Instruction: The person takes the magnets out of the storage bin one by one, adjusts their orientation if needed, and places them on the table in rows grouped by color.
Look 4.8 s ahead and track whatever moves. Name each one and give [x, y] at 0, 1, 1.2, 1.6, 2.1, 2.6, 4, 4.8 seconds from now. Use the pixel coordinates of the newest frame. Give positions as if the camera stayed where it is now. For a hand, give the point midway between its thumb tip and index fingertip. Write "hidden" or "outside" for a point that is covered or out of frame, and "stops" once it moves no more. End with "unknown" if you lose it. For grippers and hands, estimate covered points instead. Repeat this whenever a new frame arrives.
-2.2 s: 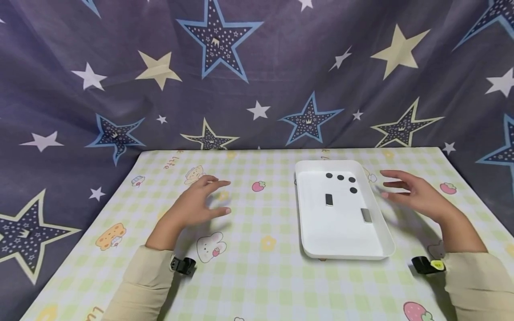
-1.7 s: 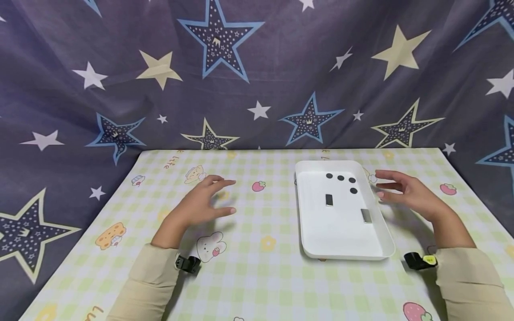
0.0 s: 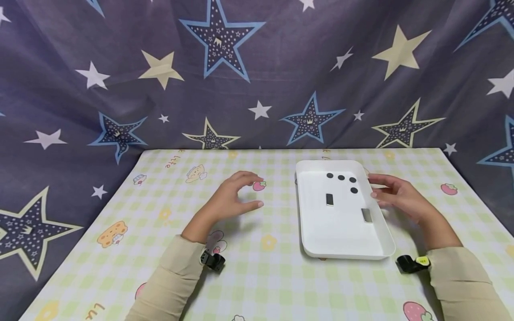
left hand: [257, 192] [268, 191] [271, 191] [279, 192] [290, 191] [299, 193] [324, 188] [330, 183]

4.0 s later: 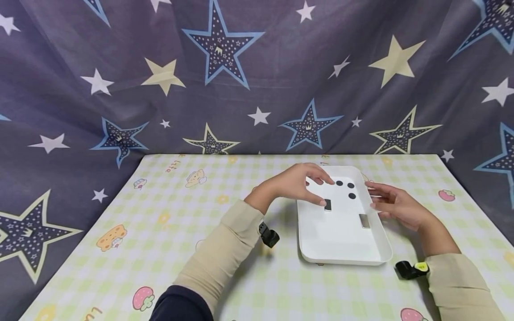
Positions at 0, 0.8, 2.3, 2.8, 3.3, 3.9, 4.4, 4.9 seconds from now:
rectangular silver magnet: [328, 204] [328, 204] [328, 205] [328, 207] [332, 210] [336, 200] [327, 191] [312, 191]
left hand: [322, 193] [328, 188] [324, 204] [324, 208] [326, 208] [327, 198] [318, 189] [303, 189]

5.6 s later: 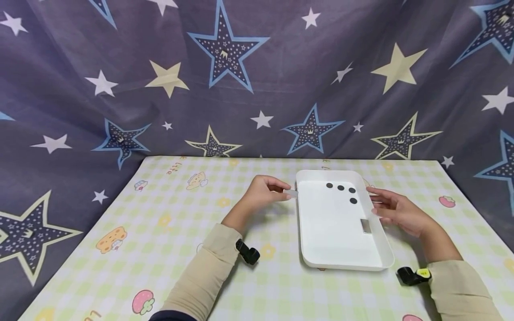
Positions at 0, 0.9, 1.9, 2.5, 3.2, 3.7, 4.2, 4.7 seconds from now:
rectangular silver magnet: [291, 193] [273, 195] [266, 202] stops
left hand: [284, 192] [266, 193] [260, 200] [257, 204] [257, 199] [260, 193] [270, 190] [284, 189]

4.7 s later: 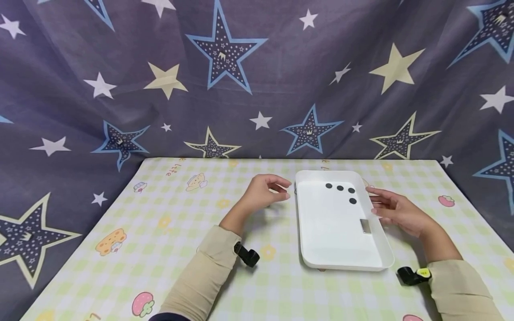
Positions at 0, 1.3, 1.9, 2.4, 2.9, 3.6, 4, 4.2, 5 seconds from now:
left hand: [283, 190] [327, 189] [343, 201] [353, 214] [357, 223] stops

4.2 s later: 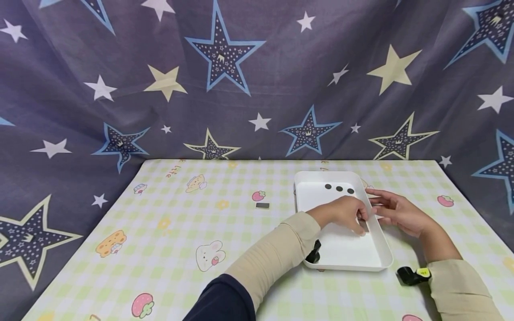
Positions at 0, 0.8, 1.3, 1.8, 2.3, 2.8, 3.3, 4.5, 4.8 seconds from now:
rectangular silver magnet: [364, 226] [363, 226] [358, 224] [359, 212] [349, 200] [341, 192] [330, 191] [297, 191] [288, 192]
left hand: [355, 225] [354, 226] [352, 221] [354, 206] [343, 195] [334, 187] [322, 187] [288, 187] [280, 188]

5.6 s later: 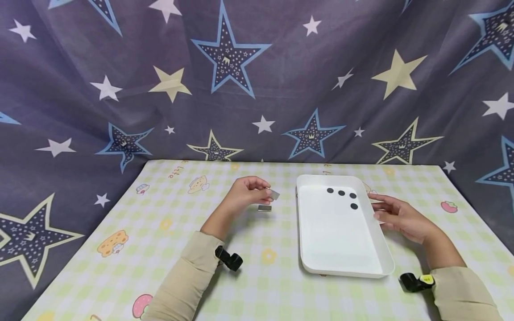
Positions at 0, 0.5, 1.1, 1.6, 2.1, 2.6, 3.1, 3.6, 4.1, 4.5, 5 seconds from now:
rectangular silver magnet: [273, 194] [266, 196] [256, 197] [248, 199] [242, 203] [240, 204] [235, 206] stops
left hand: [264, 191] [256, 191] [247, 191] [239, 194] [234, 199] [232, 202] [226, 205] [225, 205] [224, 206] [226, 203] [235, 194]

